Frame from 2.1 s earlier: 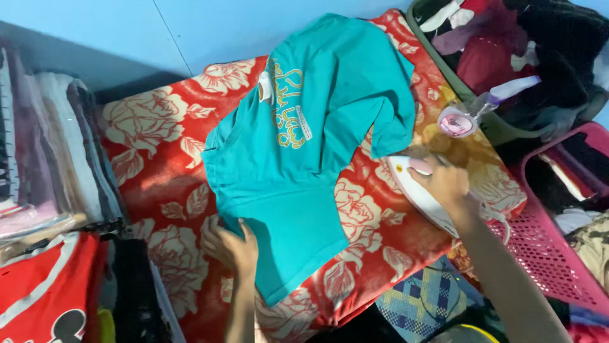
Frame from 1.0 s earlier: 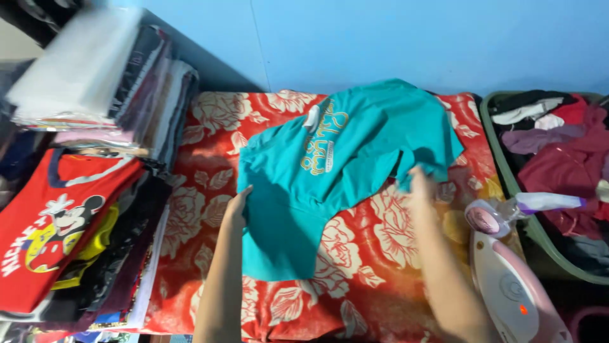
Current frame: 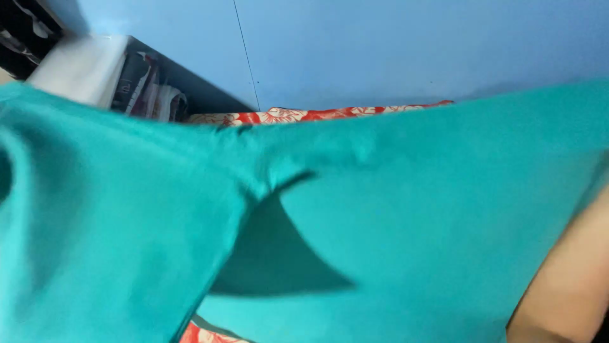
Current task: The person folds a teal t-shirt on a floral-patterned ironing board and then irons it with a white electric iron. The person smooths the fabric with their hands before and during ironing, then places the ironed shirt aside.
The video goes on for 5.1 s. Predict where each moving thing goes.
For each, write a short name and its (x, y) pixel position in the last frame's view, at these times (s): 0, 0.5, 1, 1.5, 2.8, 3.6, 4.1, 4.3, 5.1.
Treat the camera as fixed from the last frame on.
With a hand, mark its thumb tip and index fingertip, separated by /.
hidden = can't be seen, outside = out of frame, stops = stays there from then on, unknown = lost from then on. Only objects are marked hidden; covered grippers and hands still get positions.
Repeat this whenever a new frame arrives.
teal t-shirt: (333, 219) (342, 185) (342, 185) (341, 190) (336, 217) (341, 175) (336, 176) (339, 179) (338, 184)
white and pink electric iron: (534, 284) (534, 284) (534, 284) (528, 300) (540, 286) stops
left hand: (38, 97)/(45, 110) (224, 206)/(204, 192) (230, 265)/(219, 269) (210, 276)/(215, 290) outside (202, 225)/(193, 240) (208, 228)/(199, 240) (205, 231)/(196, 245) (264, 241)/(260, 221)
right hand: outside (580, 190)/outside (529, 190)/(569, 189) (525, 270)/(540, 259) (507, 309)/(497, 295) (466, 184)/(487, 197) (485, 197)/(498, 212) (488, 208)/(505, 218) (322, 228)/(317, 218)

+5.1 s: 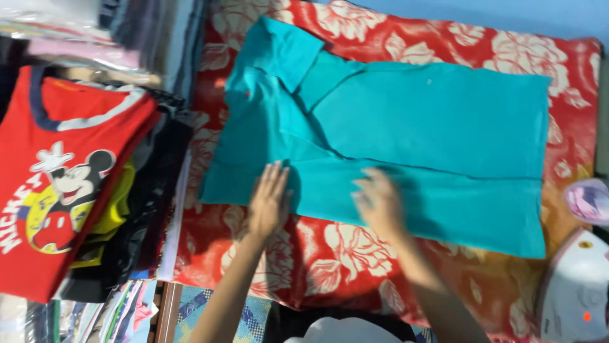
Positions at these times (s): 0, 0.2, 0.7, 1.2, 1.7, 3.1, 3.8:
teal t-shirt: (385, 148) (385, 148) (393, 142) (372, 160) (382, 159) (390, 166) (390, 163)
left hand: (289, 192)/(288, 170) (287, 160)/(276, 135) (278, 91)/(253, 66) (223, 190)/(234, 182) (239, 177)/(230, 175) (230, 187)/(227, 182) (227, 186)/(217, 171)
right hand: (358, 192)/(356, 180) (313, 149)/(302, 131) (331, 106)/(343, 100) (320, 199)/(310, 192) (315, 183)/(322, 173) (314, 197)/(315, 195) (317, 192)/(324, 179)

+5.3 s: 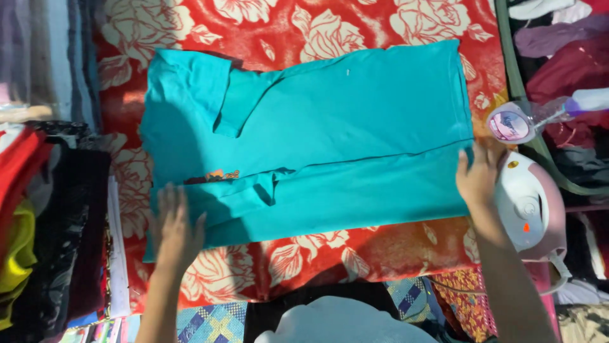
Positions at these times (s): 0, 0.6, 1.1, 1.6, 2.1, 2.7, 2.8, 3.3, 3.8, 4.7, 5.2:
teal t-shirt: (309, 152) (309, 157) (323, 146) (316, 147) (303, 167) (302, 183) (302, 183) (296, 167) (284, 140) (300, 143) (304, 146)
left hand: (203, 215)/(180, 187) (222, 202)/(199, 180) (203, 133)/(186, 119) (180, 80)/(177, 84) (130, 182)/(124, 181) (169, 239)/(146, 245) (152, 201)/(129, 205) (111, 137)/(113, 146) (120, 112)/(108, 109) (144, 138)/(141, 147) (141, 128)/(138, 139)
right hand: (463, 151)/(473, 141) (461, 155)/(471, 145) (418, 117)/(429, 95) (410, 51)/(408, 39) (452, 90)/(424, 74) (443, 163)/(433, 132) (429, 139)/(427, 119) (415, 83)/(426, 98) (415, 60)/(426, 65) (454, 107)/(467, 101) unknown

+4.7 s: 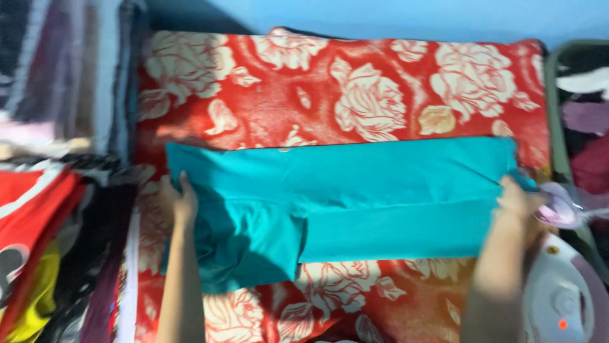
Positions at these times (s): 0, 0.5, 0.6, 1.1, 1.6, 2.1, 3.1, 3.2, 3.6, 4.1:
left hand: (182, 173)/(177, 181) (181, 165)/(175, 171) (182, 161)/(176, 169) (165, 137)/(154, 144) (184, 162)/(174, 176) (249, 138)/(242, 138) (200, 263)/(190, 268) (199, 262)/(191, 269) (169, 198)/(166, 174) (169, 167)/(165, 168)

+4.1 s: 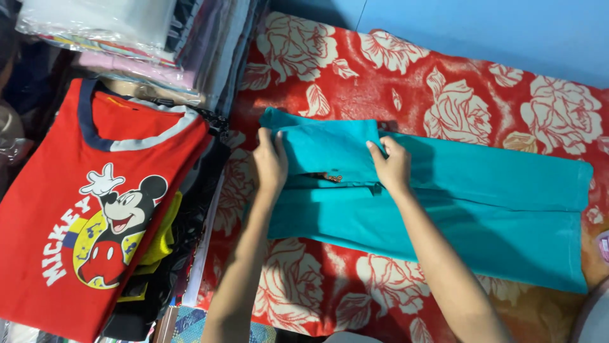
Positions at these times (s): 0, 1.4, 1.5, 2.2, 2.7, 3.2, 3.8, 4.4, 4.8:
teal t-shirt: (423, 198) (429, 204) (429, 204) (429, 204) (429, 204) (430, 205) (429, 201) (423, 210) (427, 212)
left hand: (280, 136)/(274, 137) (318, 136)/(292, 111) (316, 140)/(291, 113) (297, 167)/(307, 153) (310, 188)/(293, 174) (291, 201)/(288, 185) (293, 167)/(289, 165) (264, 234)/(257, 238) (273, 229)/(260, 225)
right hand: (371, 143)/(377, 149) (388, 166)/(416, 143) (421, 172)/(453, 152) (440, 197)/(442, 178) (391, 162)/(401, 140) (474, 201)/(483, 211) (556, 203)/(557, 221) (549, 251)/(577, 251) (557, 256)/(586, 243)

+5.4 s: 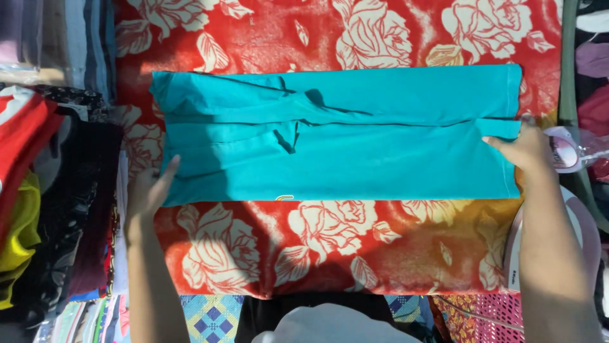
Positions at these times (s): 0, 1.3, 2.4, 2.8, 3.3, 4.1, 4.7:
teal t-shirt: (343, 133) (349, 142) (349, 142) (339, 149) (339, 145) stops
left hand: (178, 158)/(155, 186) (202, 131)/(189, 121) (227, 179)/(204, 167) (204, 222)/(196, 210) (178, 169)/(166, 166) (215, 151)/(201, 137) (165, 107)/(155, 105)
right hand: (485, 138)/(514, 121) (415, 134)/(423, 118) (265, 171)/(270, 148) (285, 200)/(270, 201) (279, 162)/(292, 159) (278, 112)/(297, 92) (295, 119)/(295, 99)

